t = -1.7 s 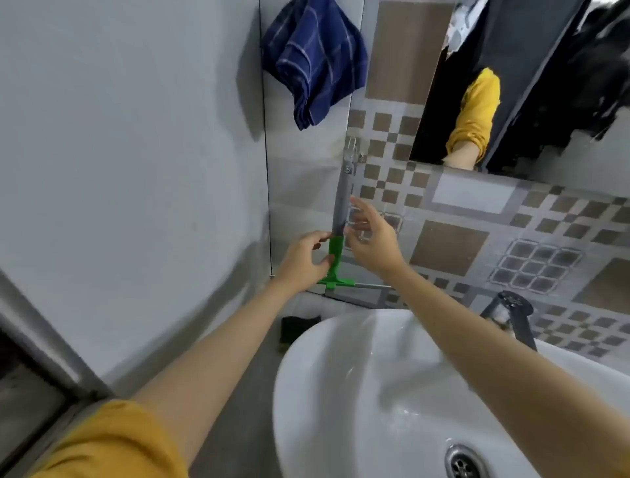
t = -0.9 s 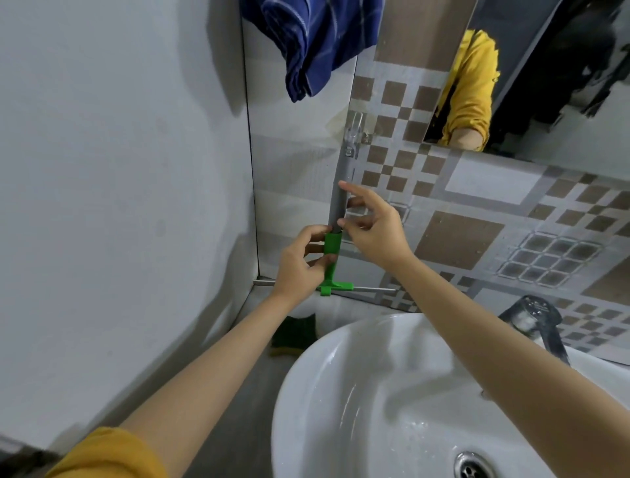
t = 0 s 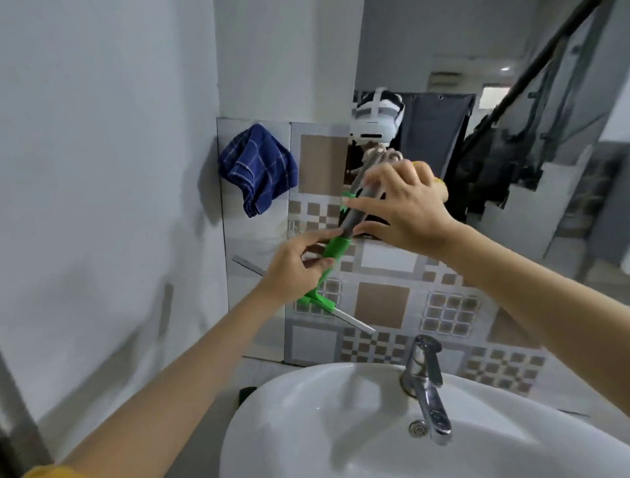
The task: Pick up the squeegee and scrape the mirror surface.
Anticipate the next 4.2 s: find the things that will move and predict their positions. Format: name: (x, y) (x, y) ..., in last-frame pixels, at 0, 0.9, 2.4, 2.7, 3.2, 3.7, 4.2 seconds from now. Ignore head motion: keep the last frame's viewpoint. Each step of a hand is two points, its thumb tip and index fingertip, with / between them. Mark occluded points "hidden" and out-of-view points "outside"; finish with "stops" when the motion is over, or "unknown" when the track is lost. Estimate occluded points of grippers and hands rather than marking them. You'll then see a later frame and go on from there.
green and gray squeegee: (335, 250) (563, 89) outside outside outside outside outside
left hand: (331, 262)/(341, 232) (505, 107)/(526, 70) (372, 108)/(369, 11) (374, 108)/(369, 11) (370, 102)/(370, 11) (369, 92)/(365, 14) (368, 103)/(370, 21)
right hand: (354, 227)/(350, 201) outside outside outside outside outside outside

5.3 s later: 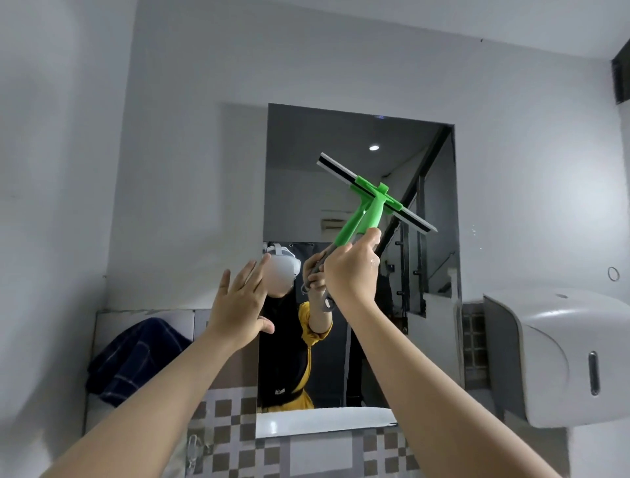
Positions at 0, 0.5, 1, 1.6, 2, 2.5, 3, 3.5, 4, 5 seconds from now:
green and gray squeegee: (372, 215) (325, 219) (314, 233) (369, 242) (415, 250) (451, 263) (437, 282) (415, 286) (365, 294) (290, 298)
left hand: (274, 334)/(266, 279) (254, 339)/(241, 288) (249, 350)/(244, 289) (245, 349)/(243, 286) (258, 352)/(254, 287) (265, 342)/(255, 285) (254, 353)/(252, 289) (254, 358)/(252, 292) (254, 361)/(252, 295) (241, 371)/(240, 323)
right hand: (353, 247)/(368, 231) (307, 254)/(323, 234) (318, 275)/(326, 247) (401, 282)/(392, 259) (449, 294)/(438, 266) (482, 307)/(478, 276) (438, 324)/(443, 301) (406, 320)/(409, 304) (342, 319)/(351, 311) (286, 347)/(299, 313)

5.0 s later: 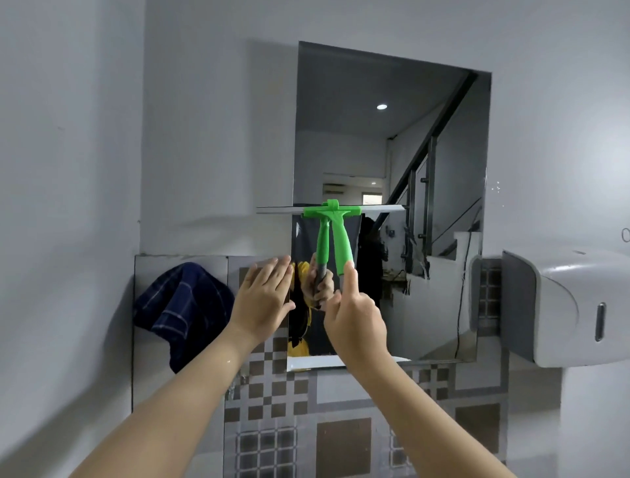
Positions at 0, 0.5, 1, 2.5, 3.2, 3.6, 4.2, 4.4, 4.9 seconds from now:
green and gray squeegee: (342, 244) (361, 250) (403, 264) (461, 287) (487, 317) (465, 328) (415, 333) (397, 335) (366, 341)
left hand: (287, 313)/(284, 269) (290, 335)/(283, 295) (289, 323)/(279, 294) (288, 320)/(285, 292) (288, 327)/(285, 293) (286, 328)/(286, 293) (292, 329)/(291, 294) (290, 338)/(289, 297) (287, 358)/(281, 304)
right hand: (338, 290)/(350, 259) (389, 315)/(383, 278) (441, 305)/(430, 279) (496, 312)/(483, 292) (511, 356)/(507, 332) (468, 367)/(469, 345) (403, 360)/(409, 346) (382, 362)/(390, 347) (356, 379)/(366, 355)

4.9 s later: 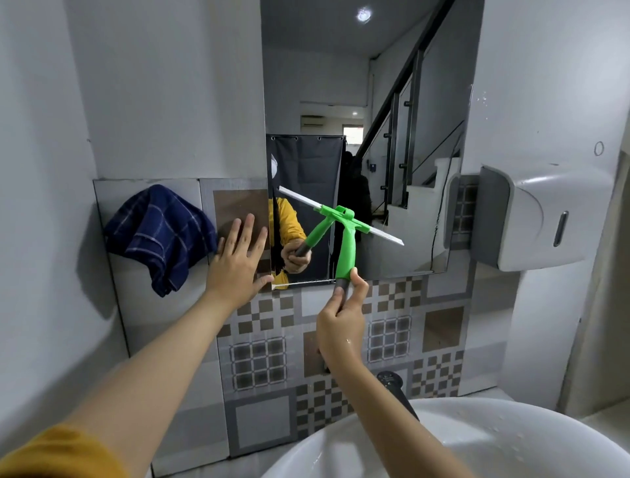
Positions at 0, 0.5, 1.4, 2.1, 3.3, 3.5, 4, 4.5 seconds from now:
green and gray squeegee: (346, 254) (345, 267) (423, 279) (445, 296) (324, 316) (317, 323) (315, 347) (332, 335)
left hand: (271, 278)/(262, 228) (275, 281)/(258, 231) (277, 286)/(257, 232) (278, 286)/(258, 233) (262, 307)/(248, 242) (258, 305)/(247, 243) (241, 305)/(244, 246) (268, 330)/(261, 249)
right hand: (337, 288)/(347, 268) (345, 309)/(352, 284) (445, 318)/(443, 293) (458, 336)/(455, 313) (309, 349)/(321, 328) (303, 359)/(316, 335) (309, 390)/(319, 362) (334, 382)/(340, 348)

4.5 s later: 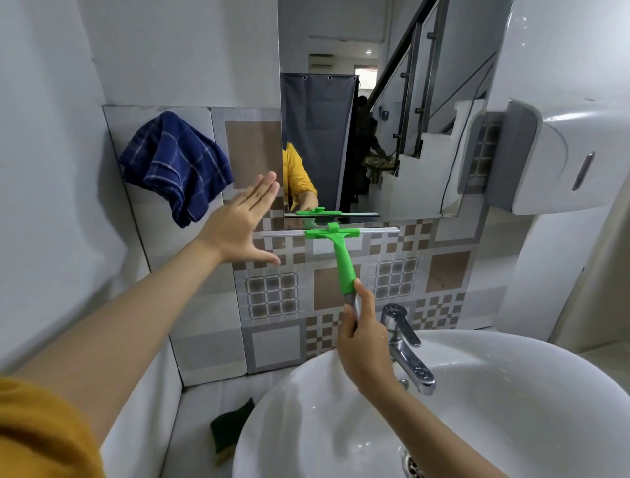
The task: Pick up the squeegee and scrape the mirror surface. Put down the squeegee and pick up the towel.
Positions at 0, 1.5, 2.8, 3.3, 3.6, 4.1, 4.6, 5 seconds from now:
green and gray squeegee: (345, 266) (278, 251) (240, 330) (243, 327) (249, 324) stops
blue plaid towel: (175, 166) (175, 166) (175, 166) (175, 166) (175, 166) (188, 168) (182, 172) (188, 152)
left hand: (283, 261)/(275, 183) (286, 268)/(274, 243) (249, 334)/(242, 322) (250, 330)/(242, 318) (234, 304)/(229, 288) (155, 122)/(153, 114) (155, 137)/(159, 138) (145, 118)/(152, 110)
right hand: (345, 307)/(352, 279) (298, 186)/(320, 143) (236, 286)/(241, 254) (239, 284)/(242, 252) (240, 257)/(243, 234) (219, 148)/(219, 132) (200, 136)/(195, 119) (214, 102)/(195, 94)

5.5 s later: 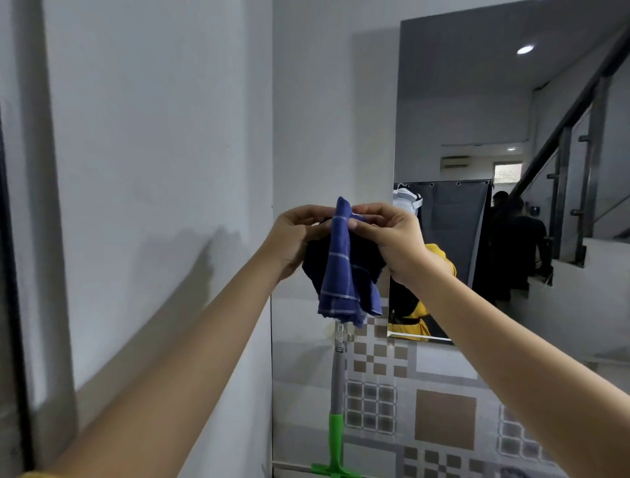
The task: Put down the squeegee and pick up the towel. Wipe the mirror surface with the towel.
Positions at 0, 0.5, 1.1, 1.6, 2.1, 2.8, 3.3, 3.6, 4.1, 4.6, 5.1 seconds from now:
blue plaid towel: (342, 264) (367, 281) (383, 294) (490, 248) (476, 193) (447, 67) (434, 67) (436, 65) (480, 43) (546, 42) outside
left hand: (339, 221)/(343, 213) (364, 218)/(362, 216) (372, 217)/(396, 224) (462, 203)/(473, 192) (474, 148)/(496, 139) (419, 158)/(403, 101) (415, 164)/(399, 105) (415, 163)/(400, 108) (416, 160)/(401, 109) (419, 161)/(402, 112) (424, 161)/(402, 112)
right hand: (347, 224)/(351, 214) (374, 234)/(384, 218) (419, 265)/(430, 245) (511, 198)/(490, 194) (458, 203)/(506, 153) (441, 60)/(460, 16) (423, 61)/(419, 41) (407, 70)/(409, 34) (447, 46)/(456, 11) (512, 46)/(527, 8) (628, 28)/outside

